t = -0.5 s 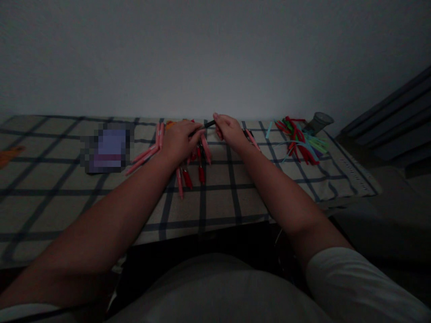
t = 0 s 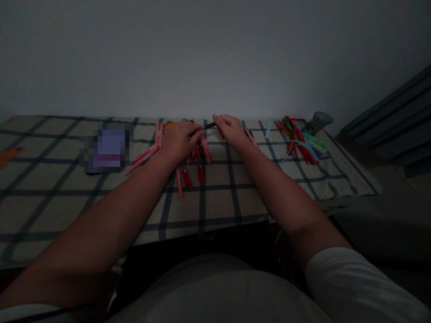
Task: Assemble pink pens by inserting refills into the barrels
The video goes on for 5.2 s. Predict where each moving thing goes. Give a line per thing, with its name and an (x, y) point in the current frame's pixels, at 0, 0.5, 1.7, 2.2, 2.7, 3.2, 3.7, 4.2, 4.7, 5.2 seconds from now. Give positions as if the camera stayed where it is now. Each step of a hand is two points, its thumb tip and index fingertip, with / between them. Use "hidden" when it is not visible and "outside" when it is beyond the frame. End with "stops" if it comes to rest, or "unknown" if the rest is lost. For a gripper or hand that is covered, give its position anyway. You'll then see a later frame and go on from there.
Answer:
black pen: (210, 126) (210, 126) (208, 119) (214, 119) (215, 130) (221, 141) (224, 144) (229, 147) (238, 144) (236, 146)
left hand: (202, 131)/(203, 129) (202, 132)/(203, 131) (204, 129)/(203, 131) (206, 134)/(206, 129) (209, 141)/(212, 136) (205, 137)/(207, 135) stops
right hand: (206, 110)/(221, 128) (207, 112)/(221, 129) (199, 115)/(208, 126) (209, 108)/(217, 120) (211, 116)/(213, 122) (214, 133)/(214, 137) (216, 139)/(214, 135) (220, 138)/(218, 131) (232, 135)/(230, 129) (234, 136)/(231, 130)

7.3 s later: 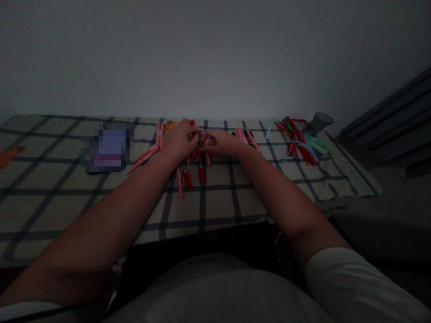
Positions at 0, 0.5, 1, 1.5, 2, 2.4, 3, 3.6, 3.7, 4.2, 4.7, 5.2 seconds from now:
pink pen: (207, 153) (208, 152) (205, 146) (204, 134) (205, 128) (206, 125) (207, 127) stops
left hand: (198, 134)/(200, 131) (197, 134)/(200, 131) (198, 131)/(201, 128) (207, 133)/(204, 129) (203, 133)/(204, 127) (201, 130)/(203, 127) (202, 134)/(203, 129) stops
right hand: (203, 150)/(201, 142) (205, 146)/(205, 146) (206, 133)/(208, 134) (206, 126)/(211, 126) (206, 119)/(215, 121) (212, 108)/(221, 116) (213, 104)/(220, 124) (203, 108)/(216, 127) (202, 109)/(215, 127) (206, 105)/(216, 128) (205, 105)/(218, 128) (201, 109)/(216, 131)

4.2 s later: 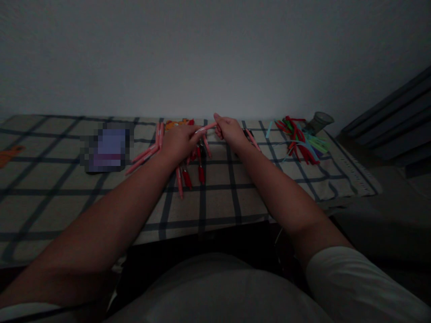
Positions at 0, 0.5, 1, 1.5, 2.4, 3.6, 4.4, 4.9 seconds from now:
right hand: (205, 105)/(216, 128) (205, 104)/(217, 127) (201, 108)/(216, 130) (203, 111)/(212, 128) (200, 109)/(213, 126) (205, 111)/(217, 124) (210, 115)/(215, 125) (211, 116)/(216, 126)

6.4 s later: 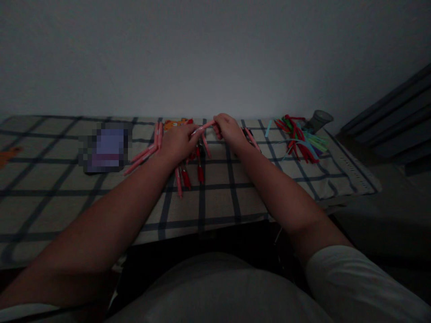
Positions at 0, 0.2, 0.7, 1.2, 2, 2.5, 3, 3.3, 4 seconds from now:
right hand: (211, 114)/(216, 125) (208, 109)/(215, 124) (209, 110)/(215, 124) (207, 108)/(215, 124) (213, 116)/(217, 126) (207, 104)/(212, 125) (207, 103)/(215, 125) (210, 110)/(215, 124) (204, 104)/(214, 124)

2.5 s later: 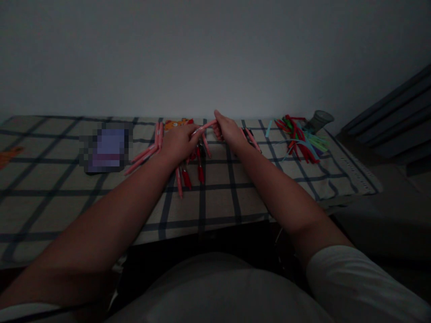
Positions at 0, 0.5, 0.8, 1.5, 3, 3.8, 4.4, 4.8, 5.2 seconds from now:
pink pen: (205, 127) (204, 127) (204, 127) (204, 127) (200, 129) (197, 129) stops
pink pen barrel section: hidden hidden hidden hidden (213, 121) (218, 115) (224, 111) (226, 111) (217, 125)
right hand: (207, 104)/(213, 125) (207, 103)/(215, 125) (210, 110)/(216, 124) (205, 104)/(215, 124) (214, 104)/(220, 119) (221, 94)/(223, 116) (228, 91)/(223, 111) (232, 88)/(228, 112) (218, 113)/(221, 123)

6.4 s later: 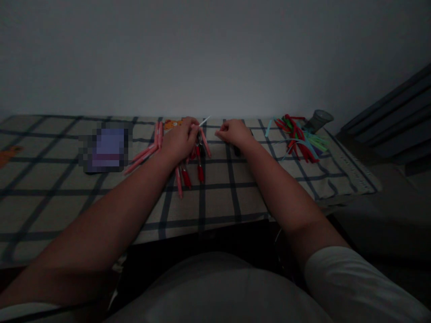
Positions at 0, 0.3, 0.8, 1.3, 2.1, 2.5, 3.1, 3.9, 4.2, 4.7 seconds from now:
pink pen: (194, 128) (194, 128) (194, 128) (195, 127) (196, 129) (197, 129) (198, 130) (200, 132) stops
white pen refill: (204, 121) (204, 122) (204, 122) (205, 120) (209, 118) (213, 116) (221, 123) (222, 140) (223, 142) (225, 144)
left hand: (197, 128)/(196, 125) (197, 128)/(197, 126) (197, 128)/(197, 126) (197, 127)/(197, 124) (201, 129)/(201, 123) (201, 130)/(201, 126) (201, 130)/(204, 126) (204, 133)/(206, 130) stops
right hand: (217, 133)/(220, 136) (218, 134)/(221, 137) (220, 136)/(221, 135) (208, 122)/(206, 125) (204, 107)/(210, 121) (214, 100)/(216, 115) (215, 105)/(218, 112) (215, 136)/(218, 138) stops

